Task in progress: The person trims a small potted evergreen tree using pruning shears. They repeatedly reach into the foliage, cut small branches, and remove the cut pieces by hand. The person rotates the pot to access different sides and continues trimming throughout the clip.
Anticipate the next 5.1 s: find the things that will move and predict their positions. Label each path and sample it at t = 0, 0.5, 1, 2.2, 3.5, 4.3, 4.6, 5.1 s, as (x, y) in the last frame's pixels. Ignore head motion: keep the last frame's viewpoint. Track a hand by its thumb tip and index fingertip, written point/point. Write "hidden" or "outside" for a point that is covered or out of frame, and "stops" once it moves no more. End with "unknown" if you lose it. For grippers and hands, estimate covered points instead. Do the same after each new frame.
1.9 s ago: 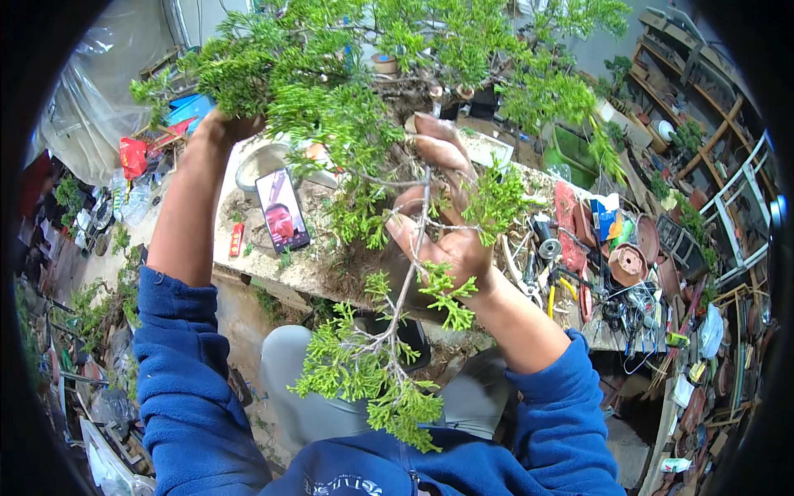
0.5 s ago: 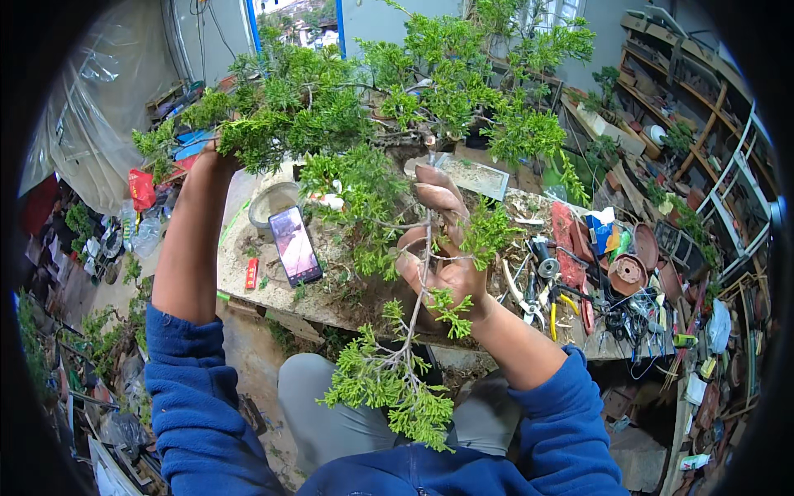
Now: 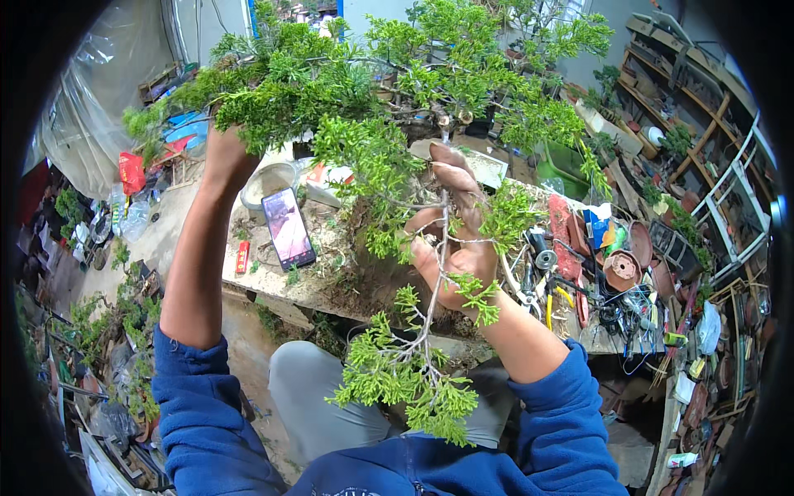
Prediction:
small evergreen bonsai tree: (397, 149) (403, 149) (407, 148) (402, 142) (408, 142) (402, 142) (413, 149) (416, 154)
left hand: (258, 131)/(264, 117) (308, 181)/(282, 161) (304, 183)/(275, 159) (334, 184)/(307, 120) (367, 109)/(346, 77) (350, 149)/(343, 115) (350, 95)/(348, 73) (306, 132)/(330, 101)
right hand: (415, 246)/(432, 166) (414, 246)/(431, 167) (418, 246)/(435, 169) (413, 241)/(431, 180) (412, 238)/(429, 181) (421, 244)/(437, 185) (419, 233)/(437, 175) (425, 238)/(441, 168)

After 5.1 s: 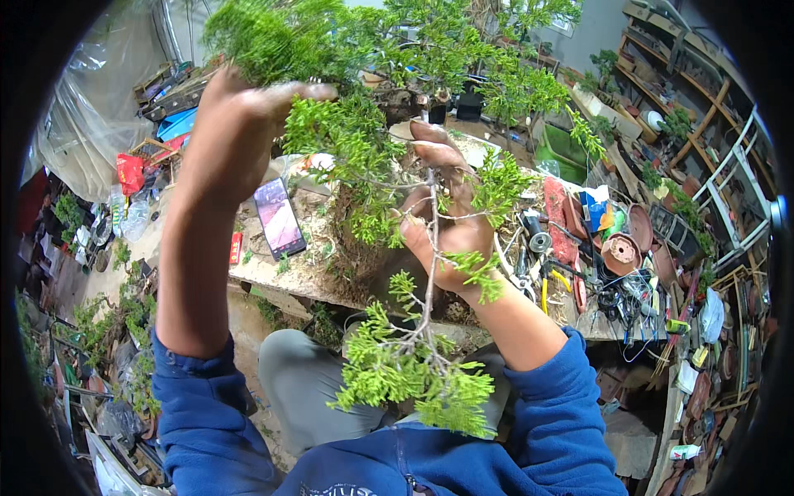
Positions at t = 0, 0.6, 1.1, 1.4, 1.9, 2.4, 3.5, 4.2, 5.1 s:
small evergreen bonsai tree: (397, 136) (372, 146) (406, 115) (406, 115) (399, 101) (381, 82) (402, 105) (408, 116) (401, 123)
yellow-handled cutting pliers: (553, 283) (553, 283) (552, 270) (576, 260) (655, 109) (344, 49) (482, 111) (454, 22) (446, 17)
left hand: (284, 121)/(305, 89) (184, 174)/(194, 127) (425, 218)/(421, 149) (432, 232)/(427, 160) (446, 229)/(398, 139) (433, 220)/(380, 86) (421, 226)/(393, 114) (418, 235)/(391, 118) (424, 233)/(398, 102)
right hand: (403, 219)/(414, 147) (555, 256)/(556, 246) (541, 279)/(546, 271) (579, 242)/(576, 242) (629, 176)/(630, 95) (481, 127)/(410, 76) (528, 163)/(446, 135) (506, 60)/(445, 33) (511, 63)/(453, 34)

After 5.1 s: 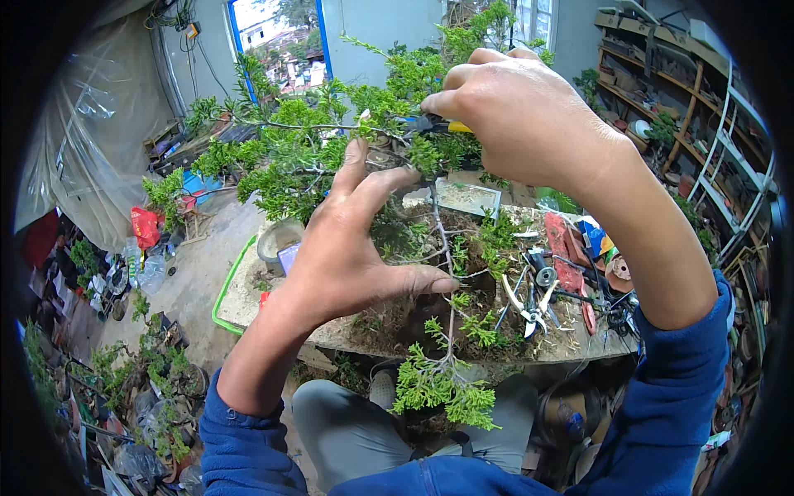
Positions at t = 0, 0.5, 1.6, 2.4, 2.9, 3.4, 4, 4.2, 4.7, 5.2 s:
small evergreen bonsai tree: (412, 192) (415, 190) (414, 193) (418, 196) (420, 194) (417, 195) (420, 203) (418, 206) (406, 209) (413, 198)
yellow-handled cutting pliers: (444, 125) (452, 129) (437, 126) (443, 95) (455, 122) (436, 128) (436, 118) (467, 74) (446, 129) (451, 131)
left hand: (441, 286)/(409, 178) (433, 289)/(405, 178) (437, 286)/(394, 154) (434, 276)/(385, 142) (431, 277)/(368, 133) (429, 281)/(375, 132) (430, 274)/(370, 124) (426, 271)/(339, 120) (368, 275)/(276, 174) (357, 271)/(296, 193)
right hand: (498, 129)/(447, 109) (503, 129)/(451, 107) (480, 126)/(440, 110) (493, 104)/(456, 91) (498, 130)/(482, 119) (473, 127)/(472, 123) (476, 117)/(464, 114) (485, 94)/(463, 87) (489, 117)/(434, 103) (481, 127)/(457, 117)

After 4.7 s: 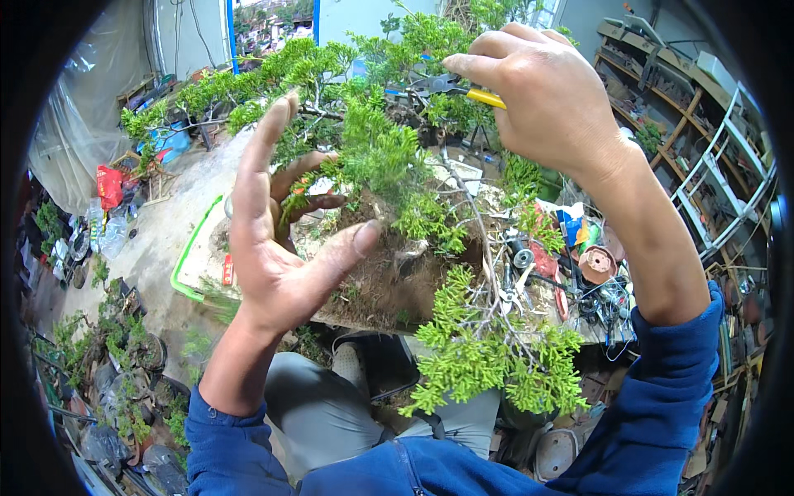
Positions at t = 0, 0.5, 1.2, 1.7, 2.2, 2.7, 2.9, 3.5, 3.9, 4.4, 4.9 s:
small evergreen bonsai tree: (409, 167) (419, 155) (427, 157) (425, 161) (426, 161) (423, 158) (423, 152) (416, 158) (421, 162) stops
yellow-handled cutting pliers: (465, 92) (466, 96) (515, 69) (479, 63) (490, 55) (481, 99) (481, 104) (448, 100) (438, 87) (443, 77) (597, 84)
left hand: (372, 231)/(277, 105) (357, 226)/(296, 130) (387, 105)/(379, 94) (372, 100)/(407, 82) (377, 102)/(412, 81) (378, 109)/(393, 89) (380, 109)/(392, 94) (386, 112)/(378, 100) (383, 102)/(378, 92) (389, 79)/(389, 70) (386, 111)/(409, 88)
right hand: (511, 89)/(458, 64) (498, 97)/(474, 84) (530, 83)/(511, 45) (519, 82)/(505, 66) (526, 77)/(504, 54) (537, 110)/(493, 76) (534, 118)/(496, 85) (504, 116)/(475, 95) (489, 89)/(463, 72) (505, 84)/(498, 81) (581, 84)/(570, 67)

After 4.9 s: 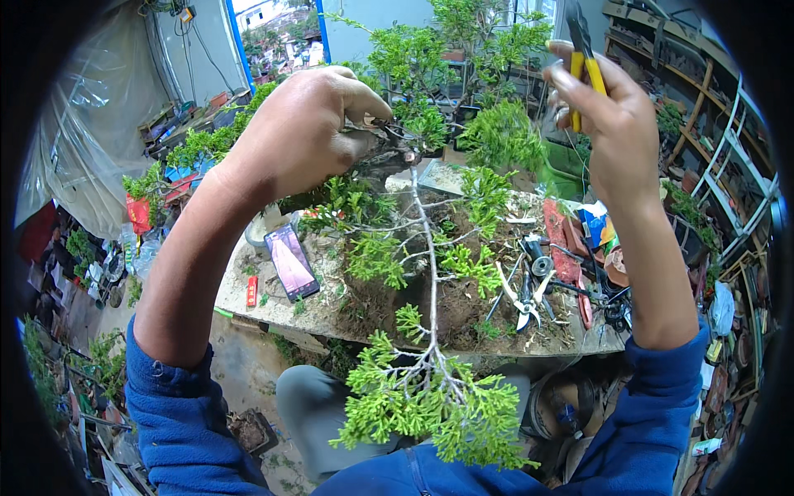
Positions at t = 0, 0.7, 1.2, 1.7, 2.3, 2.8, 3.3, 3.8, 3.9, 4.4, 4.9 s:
small evergreen bonsai tree: (403, 184) (412, 177) (403, 175) (392, 180) (402, 185) (391, 186) (365, 181) (370, 202) (373, 204) (387, 201) (405, 176)
yellow-handled cutting pliers: (583, 68) (562, 215) (549, 247) (427, 339) (435, 346) (433, 351) (479, 336) (517, 251) (506, 257) (512, 260) (502, 252)
left hand: (360, 138)/(381, 110) (378, 136)/(389, 121) (341, 112)/(342, 82) (317, 202)/(316, 159) (330, 171)/(329, 119) (296, 271)/(332, 222) (329, 214)/(332, 185) (341, 229)/(336, 211) (290, 197)/(290, 186) (285, 202)/(267, 185) (363, 188)/(354, 164)
right hand: (562, 72)/(551, 54) (544, 225)/(543, 208) (534, 261)/(533, 241) (440, 320)/(406, 261) (426, 335)/(393, 303) (439, 333)/(410, 312) (477, 335)/(454, 280) (595, 264)/(541, 112) (567, 268)/(533, 113) (529, 270)/(517, 183) (494, 248)/(501, 216)

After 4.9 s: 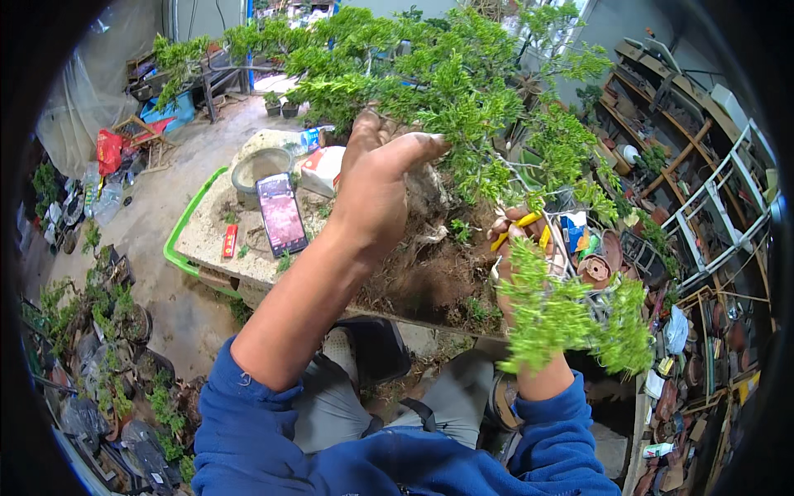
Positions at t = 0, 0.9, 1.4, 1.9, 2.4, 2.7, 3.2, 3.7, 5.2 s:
small evergreen bonsai tree: (453, 143) (447, 146) (419, 133) (425, 140) (439, 127) (430, 114) (438, 111) (452, 129) (427, 151)
yellow-handled cutting pliers: (527, 231) (519, 262) (516, 274) stops
left hand: (420, 142)/(411, 116) (439, 31)/(451, 30) (404, 22)/outside (218, 14)/(238, 11) (403, 75)/(416, 76) (394, 66)/(428, 61) (368, 63)/(406, 51) (475, 49)/(450, 40) (483, 40)/(517, 38)
right hand: (513, 228)/(521, 201) (473, 231)/(535, 165) (407, 76)/(419, 2) (396, 52)/(417, 49) (414, 57)/(425, 34) (410, 42)/(413, 7) (421, 41)/(423, 8) (443, 16)/(441, 36) (530, 127)/(526, 114)

